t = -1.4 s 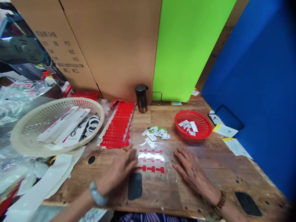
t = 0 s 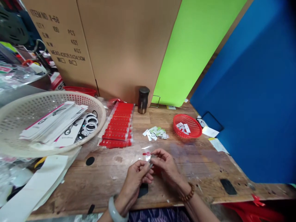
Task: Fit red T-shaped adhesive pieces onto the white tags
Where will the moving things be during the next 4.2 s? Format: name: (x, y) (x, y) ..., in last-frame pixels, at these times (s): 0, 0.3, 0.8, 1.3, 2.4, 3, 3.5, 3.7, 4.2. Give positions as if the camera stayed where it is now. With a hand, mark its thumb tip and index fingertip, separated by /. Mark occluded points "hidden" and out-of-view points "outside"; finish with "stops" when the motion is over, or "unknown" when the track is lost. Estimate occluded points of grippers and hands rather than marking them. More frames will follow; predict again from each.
clear plastic backing sheet: (149, 155) (149, 155) (149, 155) (157, 166) (155, 165) (156, 166) (157, 158) stops
small white tag: (150, 162) (165, 166) (184, 170) (154, 156) (158, 156) (158, 156) (163, 165) (165, 166) (165, 168)
red T-shaped adhesive piece: (164, 168) (164, 168) (164, 168) (164, 168) (165, 171) (171, 178) (167, 165) (167, 167) (167, 169)
left hand: (152, 163)/(151, 166) (165, 170)/(162, 173) (187, 172)/(183, 176) (157, 155)/(153, 155) (161, 155)/(159, 155) (161, 155)/(158, 155) (169, 170)/(165, 163) (171, 172)/(168, 165) (172, 174)/(169, 167)
right hand: (153, 160)/(153, 155) (167, 168)/(163, 159) (186, 172)/(181, 166) (177, 167)/(174, 165) (171, 169)/(170, 173) (177, 175)/(179, 178) (174, 164)/(175, 166) (174, 166)/(174, 168) (174, 168)/(174, 170)

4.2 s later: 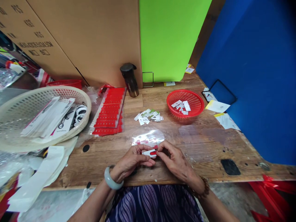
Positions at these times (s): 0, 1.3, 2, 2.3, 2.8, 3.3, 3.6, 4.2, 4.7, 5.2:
left hand: (154, 159)/(154, 151) (154, 152)/(152, 147) (154, 153)/(151, 147) (154, 153)/(151, 147) (153, 153)/(150, 148) (152, 154)/(150, 149) (152, 155)/(151, 149) (153, 154)/(152, 149) (154, 151)/(153, 143) (154, 149)/(153, 145)
right hand: (159, 152)/(158, 154) (157, 153)/(157, 155) (159, 150)/(157, 150) (159, 150)/(157, 151) (158, 149)/(154, 150) (161, 146)/(160, 134) (156, 147)/(154, 146) (157, 146)/(160, 152) (158, 118)/(157, 116) (156, 119)/(156, 117)

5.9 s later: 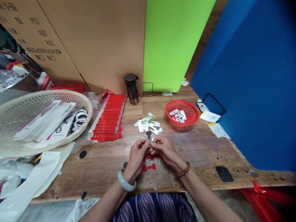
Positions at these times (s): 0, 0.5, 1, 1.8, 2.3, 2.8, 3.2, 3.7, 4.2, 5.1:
small white tag: (149, 136) (155, 154) (147, 146) (148, 140) (149, 139) (151, 150) (153, 154) stops
red T-shaped adhesive piece: hidden hidden (158, 147) (157, 148) (155, 150) (159, 150) (156, 155) stops
left hand: (151, 141)/(150, 142) (155, 155)/(157, 157) (149, 147)/(147, 148) (151, 139)/(150, 140) (151, 139)/(150, 139) (154, 155)/(152, 147) (157, 160)/(156, 151) (159, 159)/(157, 151) (159, 159)/(157, 151) (158, 156)/(155, 151)
right hand: (150, 143)/(154, 145) (158, 152)/(155, 148) (163, 146)/(162, 145) (160, 147)/(157, 149) (160, 150)/(161, 155) (163, 148)/(165, 150) (161, 152)/(161, 155) stops

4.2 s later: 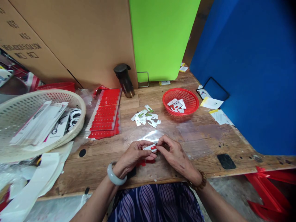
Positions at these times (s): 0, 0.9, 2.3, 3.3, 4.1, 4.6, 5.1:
small white tag: hidden hidden hidden (153, 122) (151, 145) (146, 141) (145, 139)
left hand: (156, 153)/(154, 145) (155, 150)/(153, 144) (157, 152)/(154, 146) (153, 144)/(149, 142) (153, 146)/(151, 145) (148, 141)/(146, 141) (149, 140)/(146, 139)
right hand: (159, 146)/(159, 148) (159, 146)/(158, 149) (154, 145)/(156, 149) (156, 122)/(156, 120) (155, 149)/(154, 143) (160, 146)/(157, 141) (162, 147)/(158, 149)

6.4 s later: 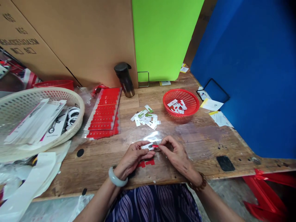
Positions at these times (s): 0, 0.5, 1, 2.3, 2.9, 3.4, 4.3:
right hand: (160, 145)/(162, 148) (159, 147)/(159, 150) (159, 148)/(160, 150) (158, 148)/(157, 150) (158, 148)/(157, 149) (157, 144)/(157, 148) (153, 128)/(152, 126)

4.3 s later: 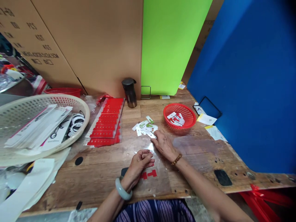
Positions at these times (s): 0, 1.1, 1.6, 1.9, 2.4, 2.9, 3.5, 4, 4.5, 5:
small white tag: (152, 135) (139, 146) (140, 148) (140, 148) (140, 147) (141, 149) (147, 159) stops
left hand: (153, 155)/(150, 152) (142, 145)/(140, 146) (143, 148)/(140, 149) (143, 149)/(141, 147) (144, 150)/(142, 147) (143, 154)/(142, 147) (152, 164)/(151, 155) (153, 164)/(152, 156) (153, 162)/(152, 155) (151, 159)/(149, 155)
right hand: (154, 138)/(153, 136) (156, 153)/(155, 153) (153, 155)/(151, 158) (153, 155)/(149, 157) (153, 158)/(152, 162) (157, 153)/(160, 154) (155, 158)/(156, 160) (156, 157)/(156, 159) (156, 158)/(155, 160) (156, 159)/(156, 162)

